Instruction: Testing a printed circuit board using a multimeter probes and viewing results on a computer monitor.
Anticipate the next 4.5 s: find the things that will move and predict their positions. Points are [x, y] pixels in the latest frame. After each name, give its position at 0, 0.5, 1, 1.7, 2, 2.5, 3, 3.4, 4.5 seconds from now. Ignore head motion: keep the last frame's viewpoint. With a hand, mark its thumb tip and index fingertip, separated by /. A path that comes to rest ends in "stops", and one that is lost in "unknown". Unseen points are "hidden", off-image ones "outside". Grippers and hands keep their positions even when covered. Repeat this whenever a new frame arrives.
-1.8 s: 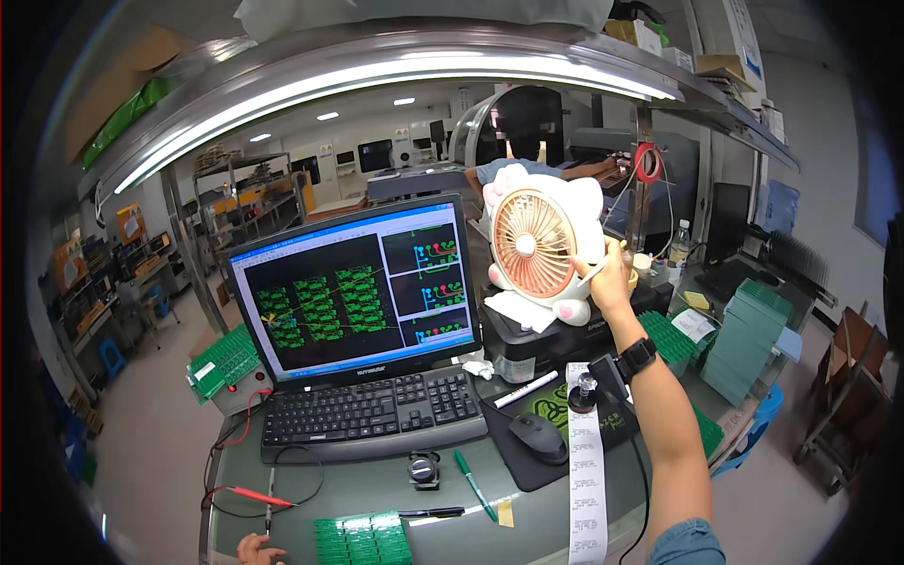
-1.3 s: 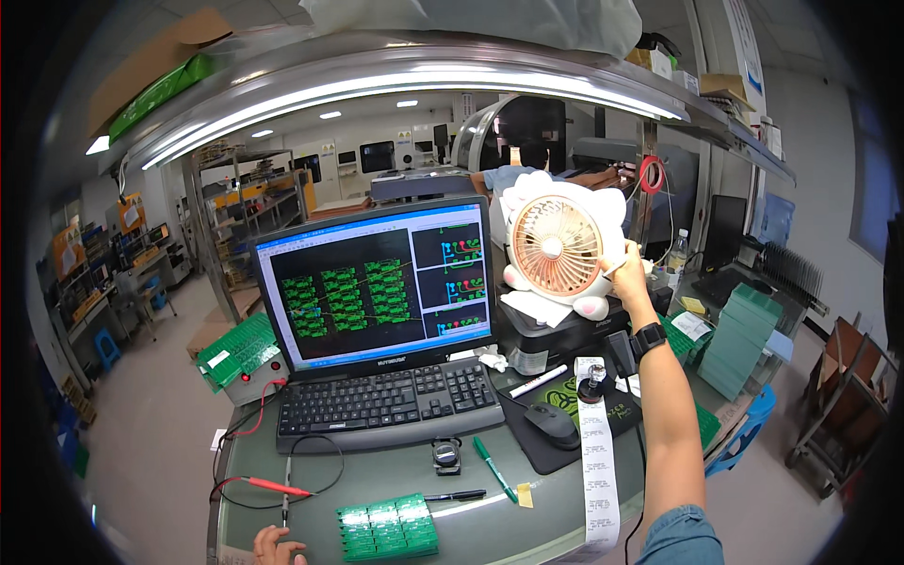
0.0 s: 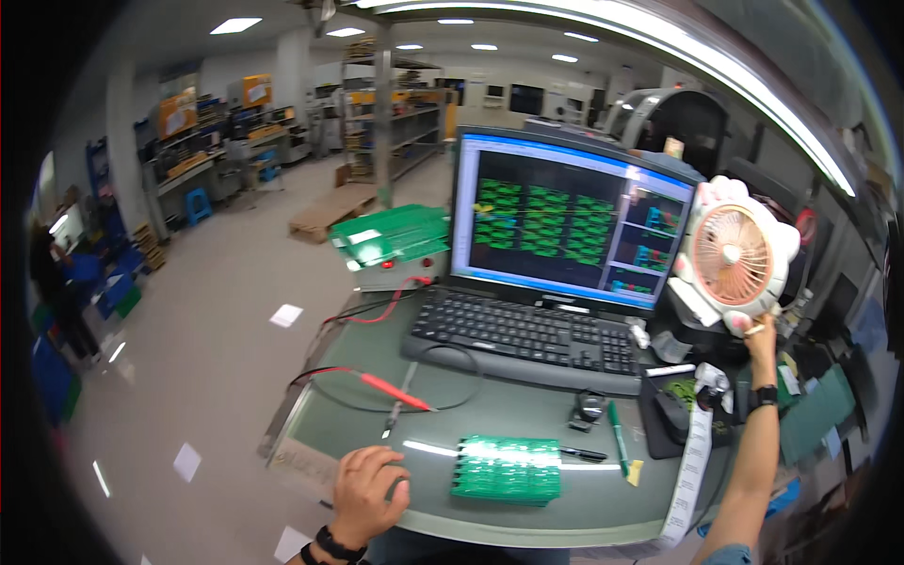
white and yellow craft knife: [756, 329] [732, 343] [735, 359] [738, 384] [733, 383] [723, 379] [732, 384] [723, 382] [711, 381]
red test probe: [394, 393] [394, 393] [394, 393] [394, 393] [394, 393] [394, 393] [394, 393] [368, 383] [298, 351]
grey test probe: [400, 398] [400, 398] [400, 398] [400, 398] [400, 398] [400, 398] [400, 398] [377, 384] [316, 343]
left hand: [399, 488]/[398, 480] [386, 485]/[384, 477] [404, 453]/[405, 447] [437, 232]/[435, 240] [420, 229]/[424, 240] [417, 264]/[423, 273] [394, 414]/[386, 389] [362, 385]/[346, 378] [304, 334]/[307, 337]
right hand: [733, 317]/[742, 309] [723, 328]/[738, 316] [731, 368]/[734, 344] [737, 361]/[734, 357] [732, 361]/[730, 359] [723, 358]/[722, 355] [728, 363]/[724, 359] [721, 361]/[720, 358] [710, 365]/[710, 363]

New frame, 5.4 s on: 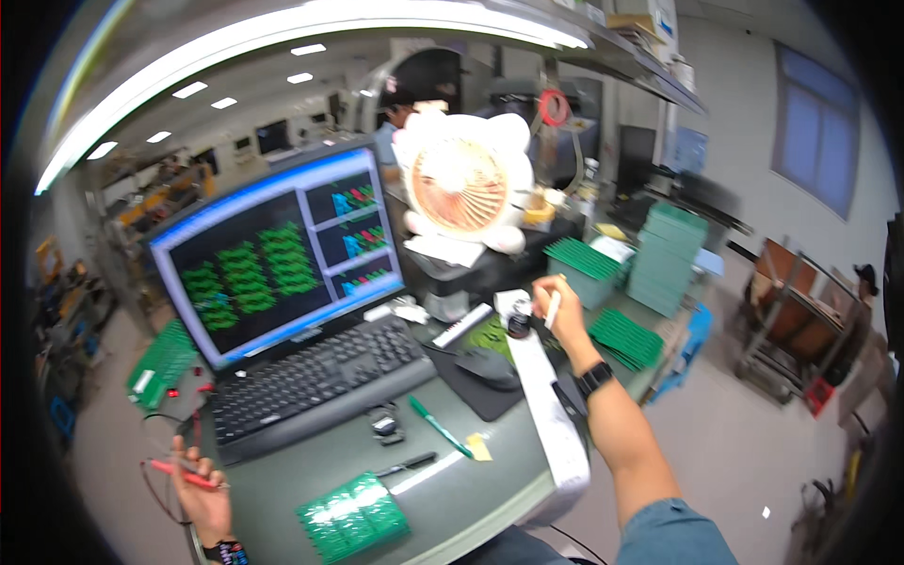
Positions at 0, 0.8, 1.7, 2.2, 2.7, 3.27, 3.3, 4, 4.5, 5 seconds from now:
white and yellow craft knife: [552, 308] [655, 371] [405, 349] [420, 319] [413, 334] [421, 332] [424, 332] [341, 409] [331, 419] [331, 411]
red test probe: [185, 475] [204, 481] [201, 485] [203, 485] [205, 485] [206, 486] [205, 485] [203, 480] [211, 480] [197, 479]
grey test probe: [194, 444] [200, 464] [168, 468] [170, 467] [171, 467] [160, 473] [161, 473] [168, 479] [162, 475] [159, 487]
left hand: [179, 459]/[177, 434] [211, 474]/[194, 441] [191, 457]/[199, 445] [192, 457]/[201, 447] [194, 455]/[203, 447] [193, 456]/[203, 448] [192, 456]/[203, 448] [192, 453]/[211, 447] [209, 454]/[213, 442] [201, 461]/[193, 443]
right hand: [538, 291]/[537, 289] [610, 350]/[601, 349] [387, 344]/[390, 341] [403, 316]/[410, 314] [394, 333]/[400, 332] [402, 327]/[414, 323] [405, 328]/[416, 325] [316, 419]/[318, 408] [317, 424]/[313, 418] [319, 420]/[306, 408]

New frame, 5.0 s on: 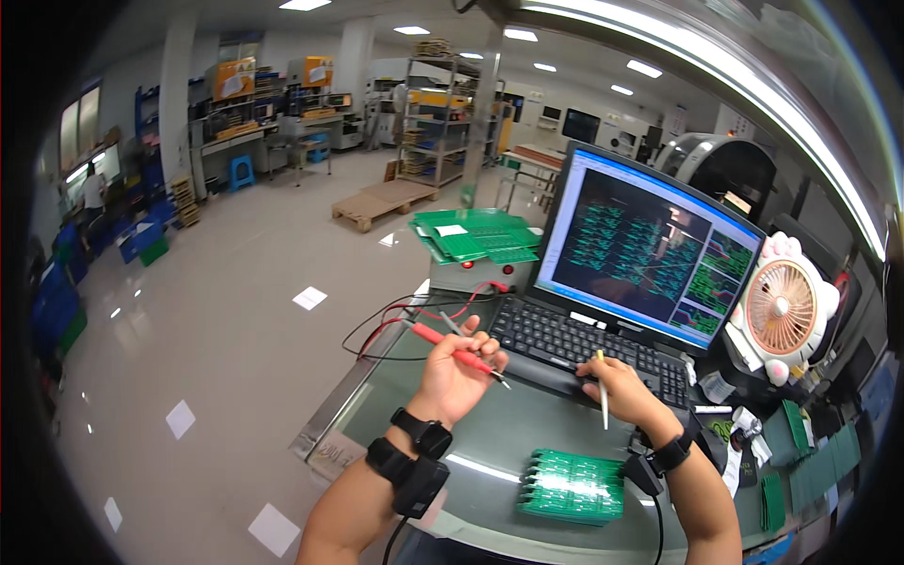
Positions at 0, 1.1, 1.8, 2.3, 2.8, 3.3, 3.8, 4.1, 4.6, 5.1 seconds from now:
white and yellow craft knife: [603, 391] [565, 454] [657, 422] [633, 449] [579, 405] [643, 440] [611, 475] [600, 488] [594, 491] [591, 492]
red test probe: [455, 350] [444, 353] [459, 356] [497, 398] [516, 412] [467, 432] [467, 444] [463, 459] [467, 471] [465, 472]
grey test probe: [463, 338] [448, 334] [481, 356] [521, 414] [540, 422] [594, 476] [599, 476] [589, 486] [585, 491] [583, 493]
green printed circuit board panel: [573, 484] [573, 484] [573, 484] [558, 451] [548, 463] [509, 478] [516, 475] stops
left hand: [470, 338]/[477, 319] [458, 331]/[465, 316] [466, 327]/[491, 347] [522, 394]/[533, 432] [547, 418]/[542, 444] [503, 437]/[496, 465] [503, 463]/[503, 479] [492, 480]/[490, 474] [500, 493]/[489, 474] [499, 494]/[488, 475]
right hand: [586, 390]/[584, 373] [545, 467]/[542, 423] [609, 469]/[626, 418] [593, 474]/[608, 437] [539, 400]/[537, 394] [615, 436]/[614, 442] [572, 487]/[580, 484] [555, 496]/[571, 488] [550, 502]/[568, 492] [547, 506]/[567, 491]

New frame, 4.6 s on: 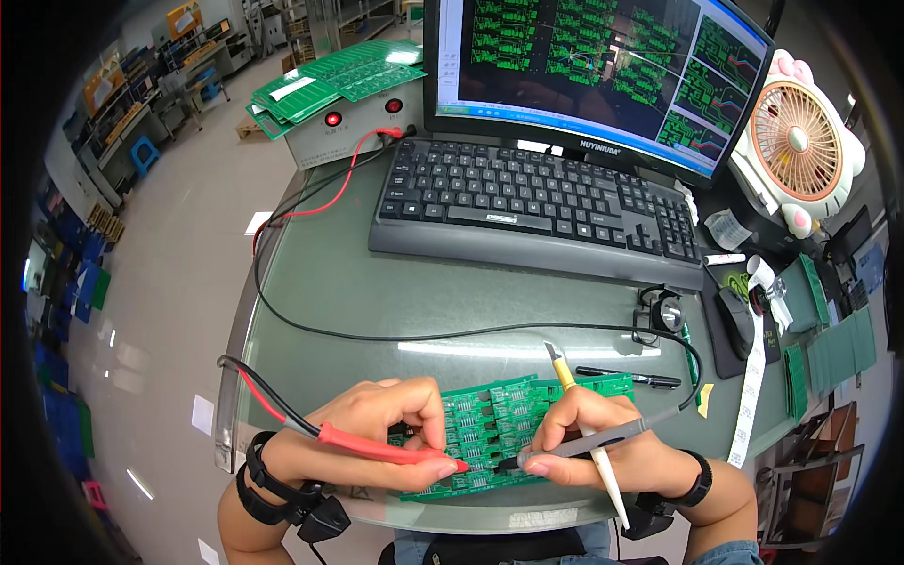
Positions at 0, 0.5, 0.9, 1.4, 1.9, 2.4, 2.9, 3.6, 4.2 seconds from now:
white and yellow craft knife: [593, 444] [590, 443] [589, 444] [591, 427] [562, 442] [678, 418] [644, 451] stops
red test probe: [391, 452] [391, 452] [391, 452] [394, 446] [368, 442] [405, 455] [409, 473] stops
grey test probe: [581, 445] [578, 446] [577, 446] [586, 419] [359, 375] [405, 422] [422, 456] [432, 453] [434, 454]
green printed circuit board panel: [473, 439] [473, 439] [473, 439] [475, 436] [488, 459] [550, 422] [533, 426] stops
left hand: [448, 475]/[426, 447] [449, 473]/[425, 447] [448, 473]/[424, 448] [455, 463]/[457, 430] [455, 456]/[462, 453] [467, 481]/[511, 505] [475, 499]/[514, 508] [474, 499]/[507, 511] [481, 499]/[506, 512]
right hand: [528, 472]/[555, 446] [526, 474]/[553, 446] [524, 471]/[551, 448] [524, 451]/[552, 423] [533, 500]/[521, 428] [626, 472]/[604, 393] [592, 462]/[583, 438] [572, 459]/[598, 449] [571, 460]/[597, 450]

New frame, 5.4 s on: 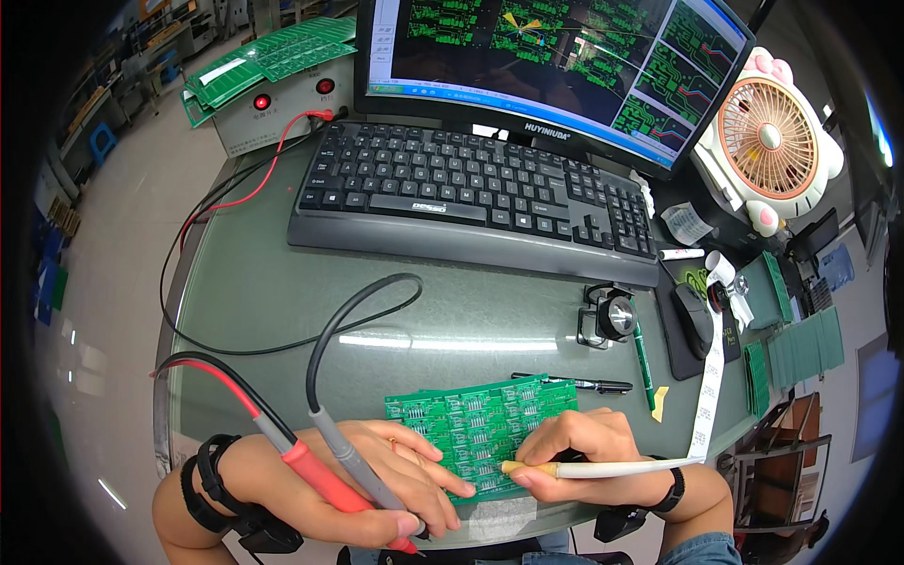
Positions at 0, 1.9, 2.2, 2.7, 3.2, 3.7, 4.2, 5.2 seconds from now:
white and yellow craft knife: [593, 470] [592, 468] [585, 471] [594, 463] [593, 466] [592, 465] [592, 466] [645, 434]
red test probe: [342, 494] [342, 488] [344, 488] [342, 491] [343, 490] [343, 490] [344, 489] [405, 438]
grey test probe: [362, 472] [362, 462] [363, 464] [362, 467] [362, 465] [363, 465] [365, 465] [591, 395]
left hand: [411, 529]/[446, 536] [406, 517]/[439, 528] [409, 518]/[440, 530] [411, 520]/[443, 529] [413, 518]/[443, 529] [410, 518]/[442, 529] [409, 518]/[443, 528] [492, 470]/[461, 459]
right hand: [509, 476]/[538, 465] [510, 470]/[540, 460] [509, 474]/[530, 460] [513, 471]/[538, 462] [508, 470]/[535, 463] [508, 470]/[535, 463] [506, 471]/[534, 464] [560, 423]/[572, 417]

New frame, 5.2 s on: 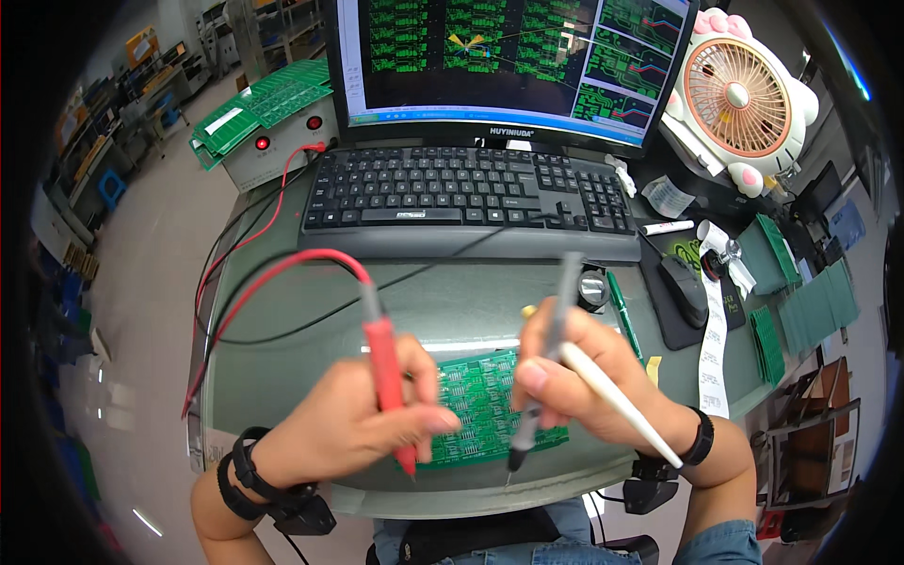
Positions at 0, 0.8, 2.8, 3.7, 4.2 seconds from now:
white and yellow craft knife: [605, 388] [583, 407] hidden [581, 412] [579, 411]
grey test probe: [547, 353] [573, 389] hidden [567, 399] [567, 399]
left hand: [462, 422]/[442, 417] [446, 434]/[432, 393] [437, 421]/[415, 386] [439, 429]/[415, 393] unknown
right hand: [515, 376]/[536, 376] [516, 418]/[538, 407] unknown

